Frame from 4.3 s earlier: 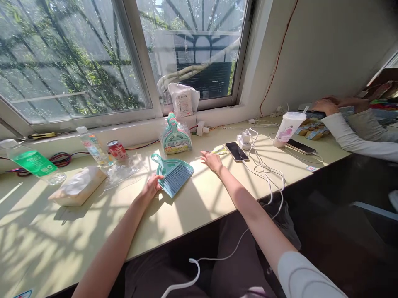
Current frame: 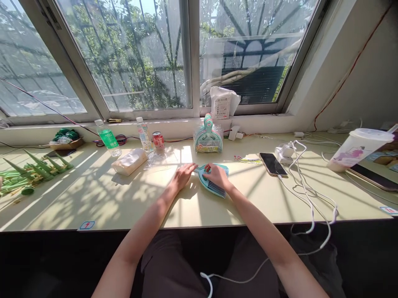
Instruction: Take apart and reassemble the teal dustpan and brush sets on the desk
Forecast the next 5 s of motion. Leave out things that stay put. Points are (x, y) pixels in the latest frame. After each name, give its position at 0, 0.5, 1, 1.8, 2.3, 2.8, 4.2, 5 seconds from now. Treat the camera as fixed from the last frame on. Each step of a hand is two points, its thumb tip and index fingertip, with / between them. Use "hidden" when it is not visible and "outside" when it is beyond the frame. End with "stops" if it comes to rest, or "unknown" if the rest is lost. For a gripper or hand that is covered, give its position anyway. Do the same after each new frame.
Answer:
teal dustpan: (213, 177) (205, 167) (190, 158) (198, 158) (196, 159) (196, 165) (199, 160) (199, 157)
small teal hand brush: (212, 181) (205, 170) (190, 161) (197, 160) (196, 160) (196, 165) (198, 160) (199, 157)
yellow printed label card: (248, 160) (248, 160) (236, 164) (202, 163) (200, 164) (201, 168) (202, 164) (203, 162)
clear plastic bag: (165, 158) (165, 158) (165, 158) (165, 158) (165, 158) (165, 159) (184, 150) (194, 150)
left hand: (195, 172)/(197, 167) (198, 170)/(200, 170) (183, 158)/(187, 160) (197, 171)/(195, 163) (197, 170)/(197, 162) (175, 163)/(177, 166) (188, 164)/(188, 158) (192, 163)/(197, 160)
right hand: (205, 174)/(205, 170) (230, 157)/(228, 153) (225, 164)/(227, 161) (195, 170)/(195, 160) (200, 165)/(203, 163) (201, 170)/(203, 166) (200, 167)/(203, 165) (200, 165)/(205, 163)

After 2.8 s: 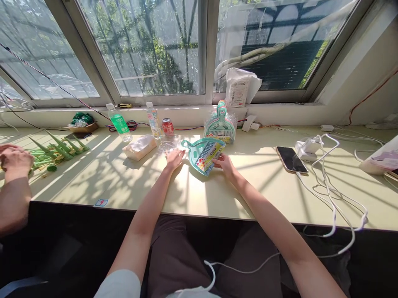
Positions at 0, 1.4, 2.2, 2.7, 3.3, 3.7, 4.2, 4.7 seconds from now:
teal dustpan: (204, 154) (208, 149) (208, 146) (210, 145) (212, 143) (212, 144) (214, 144) (215, 145)
small teal hand brush: (204, 155) (207, 149) (208, 146) (209, 146) (212, 145) (212, 145) (214, 146) (215, 146)
yellow printed label card: (210, 157) (212, 153) (213, 151) (214, 151) (215, 150) (214, 151) (216, 154) (216, 154)
clear plastic bag: (172, 147) (193, 137) (204, 138) (207, 138) (211, 140) (210, 142) (214, 145) (215, 146)
left hand: (183, 151)/(185, 154) (196, 152)/(196, 147) (201, 152)/(206, 149) (204, 155)/(202, 143) (209, 155)/(206, 150) (207, 157)/(207, 156) (208, 160)/(207, 158) (209, 162)/(208, 156)
right hand: (209, 160)/(212, 156) (209, 157)/(212, 154) (209, 154)/(214, 153) (210, 154)/(215, 152) (212, 153)/(217, 152) (212, 155)/(216, 152) (226, 147)/(227, 150) (227, 145)/(229, 149)

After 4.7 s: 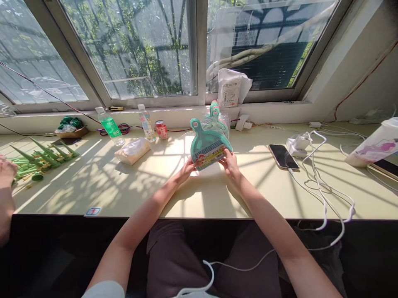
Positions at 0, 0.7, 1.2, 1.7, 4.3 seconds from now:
teal dustpan: (210, 146) (211, 141) (197, 146) (199, 152) (160, 150)
small teal hand brush: (210, 147) (211, 143) (197, 146) (199, 152) (160, 151)
yellow printed label card: (211, 156) (214, 150) (200, 152) (200, 157) (160, 156)
clear plastic bag: (210, 147) (212, 146) (198, 150) (199, 154) (159, 152)
left hand: (204, 164)/(203, 157) (208, 166)/(211, 165) (191, 154)/(191, 154) unknown
right hand: (221, 145)/(224, 149) (213, 150)/(218, 148) (211, 153)/(210, 153) (214, 151)/(211, 154) (221, 144)/(218, 153)

